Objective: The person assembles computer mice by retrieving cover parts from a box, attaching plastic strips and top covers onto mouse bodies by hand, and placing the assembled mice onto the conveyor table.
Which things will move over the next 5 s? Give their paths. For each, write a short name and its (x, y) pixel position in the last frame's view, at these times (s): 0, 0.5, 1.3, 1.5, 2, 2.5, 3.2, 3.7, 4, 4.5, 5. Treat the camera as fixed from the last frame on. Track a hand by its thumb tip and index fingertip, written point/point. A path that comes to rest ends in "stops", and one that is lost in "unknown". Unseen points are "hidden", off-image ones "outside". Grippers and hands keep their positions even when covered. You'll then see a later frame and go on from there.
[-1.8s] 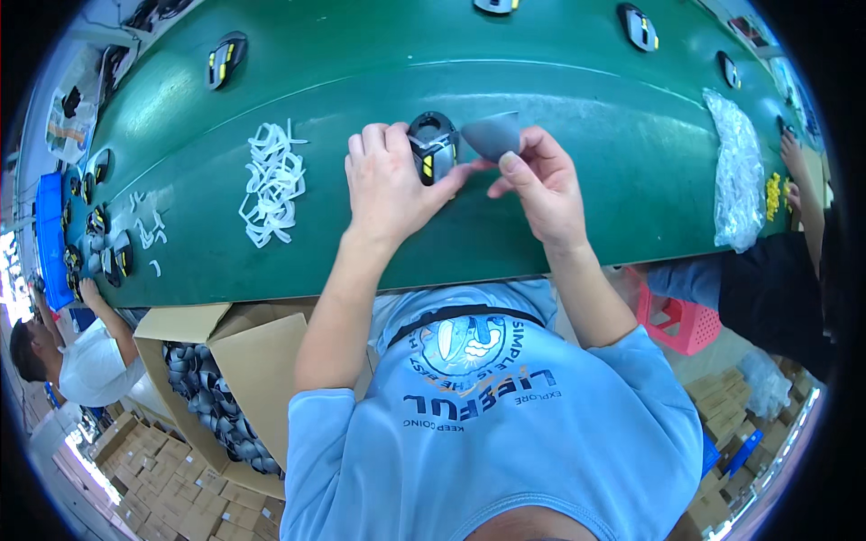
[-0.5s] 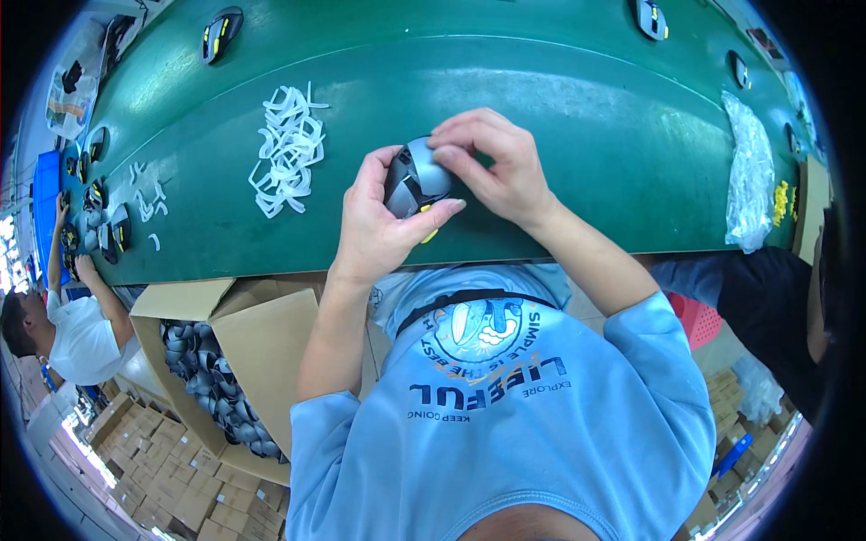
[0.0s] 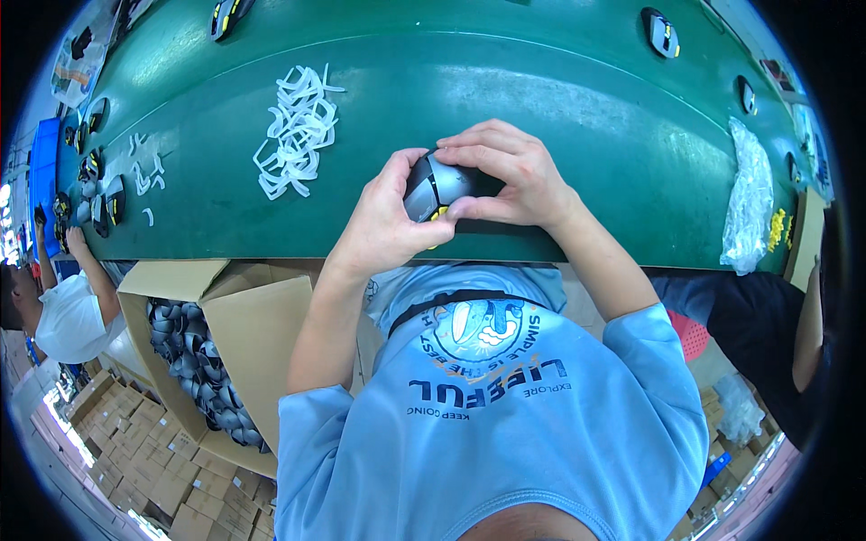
black and yellow mouse body: (433, 191) (446, 191) (442, 200) (441, 206) (446, 202) (468, 185) (463, 161) (416, 154) (406, 146) stops
gray curved mouse cover: (451, 177) (476, 170) (475, 184) (469, 192) (476, 182) (522, 160) (524, 125) (452, 131) (455, 119) (470, 141) (465, 148)
left hand: (453, 211)/(435, 157) (461, 223)/(429, 166) (451, 226)/(439, 166) (454, 229)/(445, 166) (459, 230)/(449, 166) (469, 201)/(450, 160) (448, 154)/(443, 134) (412, 164)/(388, 114) (397, 156)/(367, 115) (405, 153)/(379, 109) (398, 161)/(378, 116)
right hand: (451, 202)/(444, 156) (467, 194)/(473, 147) (470, 203)/(468, 154) (462, 212)/(456, 164) (470, 200)/(460, 159) (516, 110)/(469, 149) (528, 73)/(452, 95) (443, 161)/(430, 148) (434, 152)/(422, 137) (415, 185)/(419, 124) (408, 184)/(423, 133)

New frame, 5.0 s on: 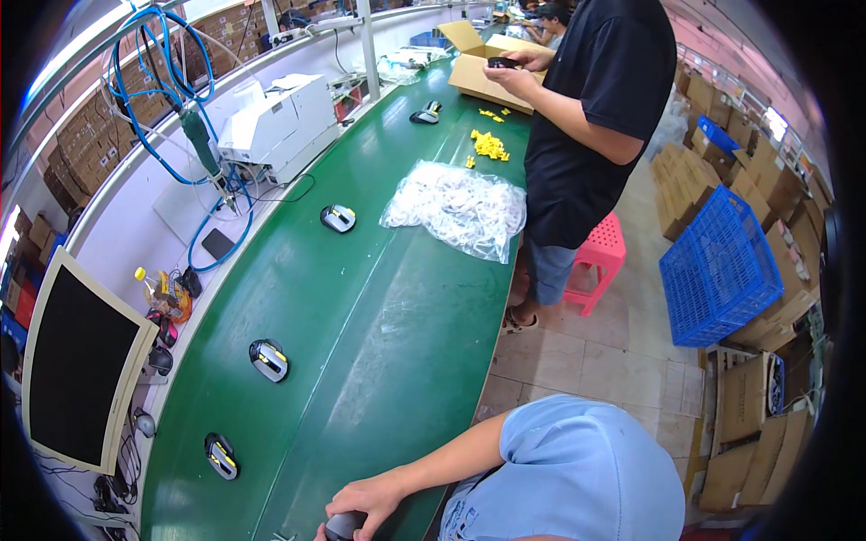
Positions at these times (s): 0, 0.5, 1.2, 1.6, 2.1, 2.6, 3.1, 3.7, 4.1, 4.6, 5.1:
black and yellow mouse body: (344, 532) outside (238, 513) (221, 530) outside stops
gray curved mouse cover: (344, 523) (334, 533) (216, 502) (215, 517) (214, 540) stops
black and yellow mouse body: (221, 456) (221, 456) (221, 456) (221, 456) outside outside (334, 527) (345, 519) (352, 519) (355, 523) (355, 526)
white V-shaped plastic strip: hidden hidden hidden hidden hidden (290, 513) (360, 535) (330, 499) (348, 522) (354, 518) (366, 520)
left hand: (358, 527)/(324, 523) (347, 532)/(315, 528) (221, 513)/(230, 510) (212, 456)/(197, 480) outside outside (348, 516)/(334, 528) (351, 511)/(336, 518) (360, 511)/(341, 515) (338, 519)/(350, 518) (347, 524)/(354, 526)
right hand: (366, 540)/(341, 516) outside/(346, 528) (325, 473)/(315, 481) (337, 501)/(337, 501) (330, 521)/(325, 517) (305, 512)/(303, 508) (360, 524)/(349, 521) (331, 498)/(328, 494) (350, 510)/(345, 509) (360, 503)/(346, 507) (354, 513)/(344, 509)

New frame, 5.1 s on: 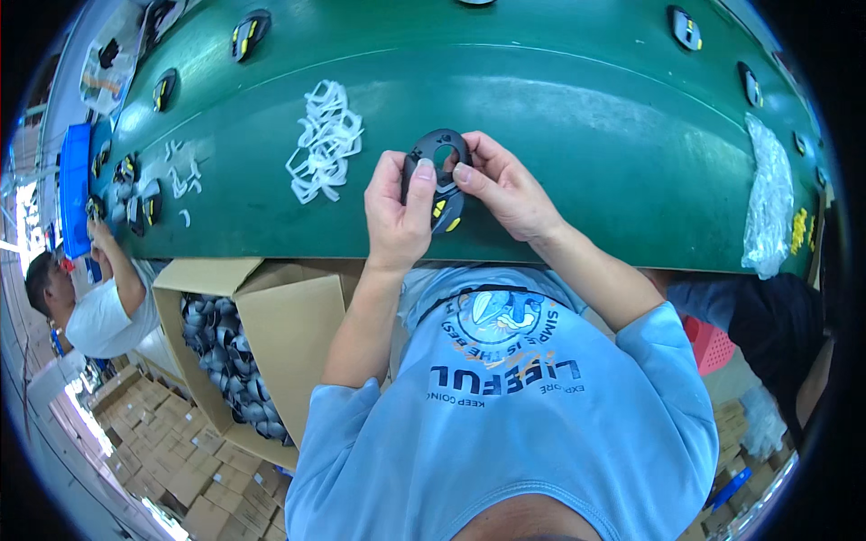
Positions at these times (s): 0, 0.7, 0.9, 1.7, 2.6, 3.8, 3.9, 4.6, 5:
black and yellow mouse body: (437, 179) (366, 237) (461, 136) (441, 141) (457, 161) (460, 185) (458, 181) (465, 197) (490, 190)
gray curved mouse cover: hidden hidden hidden (375, 248) (481, 127) (489, 159) (487, 155) (490, 175) (511, 175)
left hand: (426, 165)/(423, 174) (314, 273)/(292, 261) (238, 331)/(235, 335) (345, 258)/(351, 254) (467, 187)/(432, 130) (474, 210)/(443, 156) (471, 205)/(436, 154) (480, 219)/(452, 165) (512, 221)/(489, 160)
right hand: (455, 168)/(443, 150) (367, 198)/(355, 181) (473, 94)/(462, 84) (380, 232)/(362, 212) (512, 121)/(500, 125) (479, 187)/(488, 147) (482, 181)/(491, 140) (486, 208)/(482, 149) (518, 124)/(515, 150)

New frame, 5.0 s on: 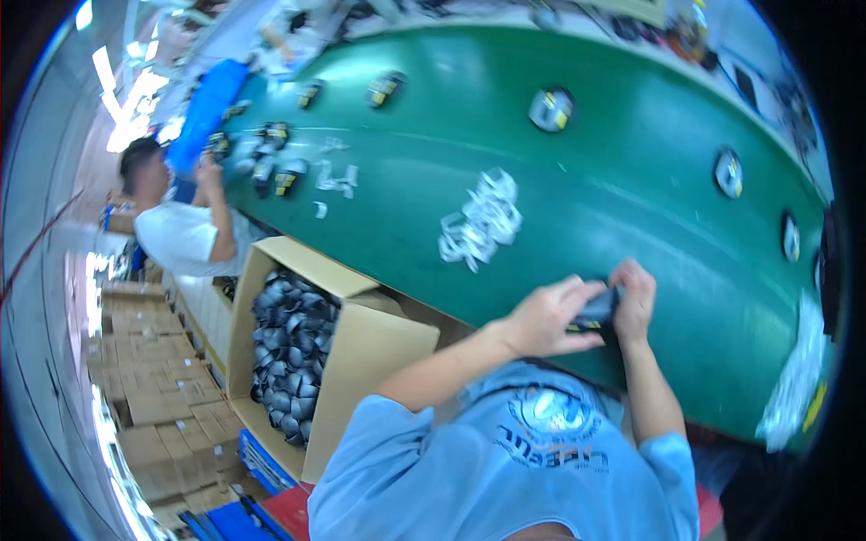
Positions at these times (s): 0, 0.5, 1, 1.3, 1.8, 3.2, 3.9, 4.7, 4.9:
black and yellow mouse body: (593, 308) (607, 300) (588, 258) (584, 262) (552, 258) (548, 118) stops
gray curved mouse cover: (608, 303) (622, 285) (601, 242) (596, 249) (567, 261) (562, 114) stops
black and yellow mouse body: (728, 173) (728, 173) (728, 173) (728, 173) (728, 173) (695, 143) (687, 141) (471, 306) (486, 303)
left hand: (595, 338)/(598, 286) (619, 317)/(613, 280) (583, 265)/(580, 241) (585, 281)/(570, 241) (574, 275)/(560, 238) (689, 157)/(648, 118) (685, 150)/(655, 126) (446, 281)/(480, 289) (474, 284)/(480, 281)
right hand: (627, 266)/(616, 285) (663, 256)/(628, 281) (613, 262)/(602, 258) (602, 272)/(594, 263) (584, 278)/(585, 249) (628, 235)/(632, 227) (668, 253)/(658, 247) (525, 219)/(525, 210) (558, 222)/(561, 213)

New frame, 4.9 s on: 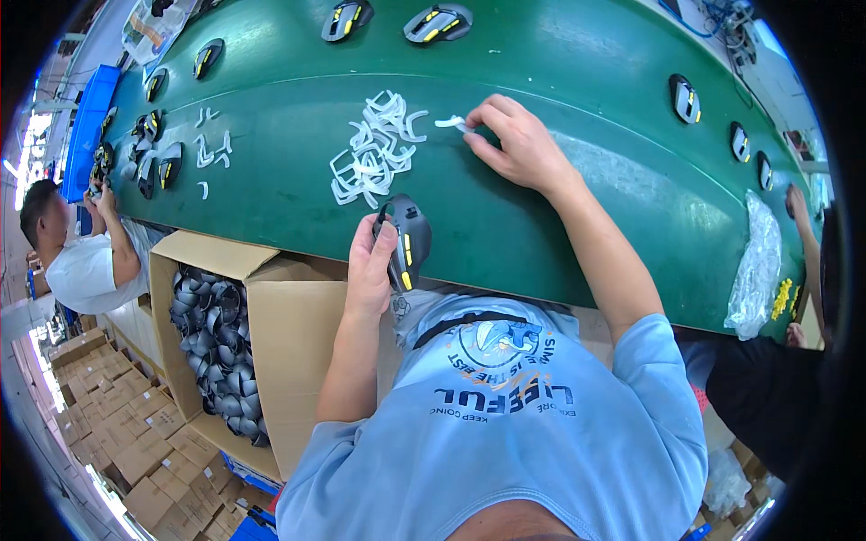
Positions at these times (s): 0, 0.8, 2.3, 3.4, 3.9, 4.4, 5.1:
black and yellow mouse body: (403, 241) (437, 204) (437, 204) (466, 211) stops
white V-shaped plastic strip: (457, 124) (490, 145) (487, 143) (538, 180) (509, 190) (480, 201) (475, 210)
white V-shaped plastic strip: (445, 122) (482, 126) stops
right hand: (470, 133)/(472, 123) (492, 130)/(492, 127) (487, 135)/(485, 126) (533, 183)/(519, 166) (496, 216)/(492, 201) stops

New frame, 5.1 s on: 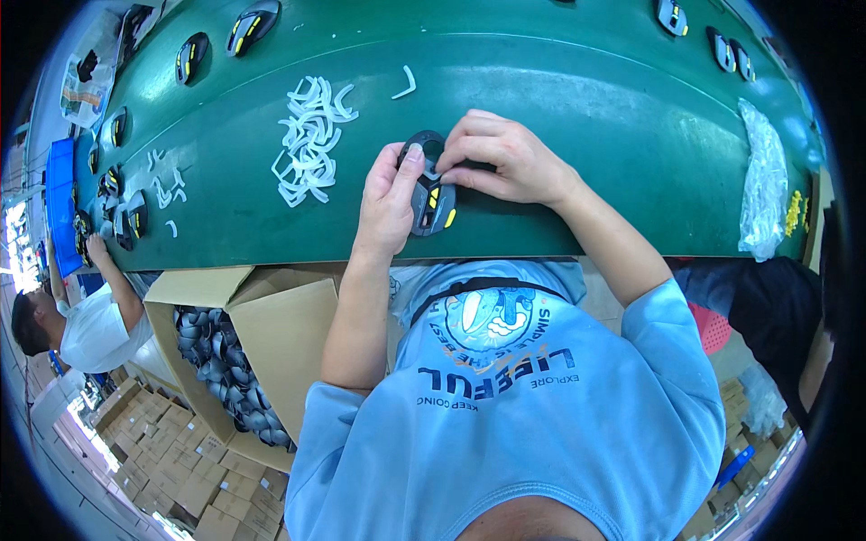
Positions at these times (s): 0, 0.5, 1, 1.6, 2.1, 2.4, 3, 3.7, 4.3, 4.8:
black and yellow mouse body: (428, 184) (433, 170) (442, 165) (442, 164) (447, 162) (447, 155) (504, 116) (487, 127) (487, 127) (477, 163)
white V-shaped plastic strip: (429, 177) (447, 194) (452, 186) (443, 182) (449, 177) (452, 162) hidden hidden hidden hidden
gray curved mouse cover: hidden hidden hidden hidden hidden hidden hidden (218, 302) (519, 174) (492, 136)
left hand: (414, 149)/(429, 146) (427, 180)/(419, 152) (431, 166)/(429, 140) (410, 163)/(418, 131) (423, 164)/(432, 148) (430, 155)/(437, 136) (244, 281)/(240, 276) (211, 317)/(229, 317) (513, 193)/(502, 178) (484, 183)/(459, 126)
right hand: (451, 181)/(447, 170) (452, 176)/(437, 140) (460, 161)/(446, 135) (465, 157)/(452, 132) (466, 154)/(455, 132) (464, 146)/(451, 126) (526, 80)/(534, 73) (545, 117)/(537, 114) (540, 163)/(515, 149) (498, 114)/(489, 105)

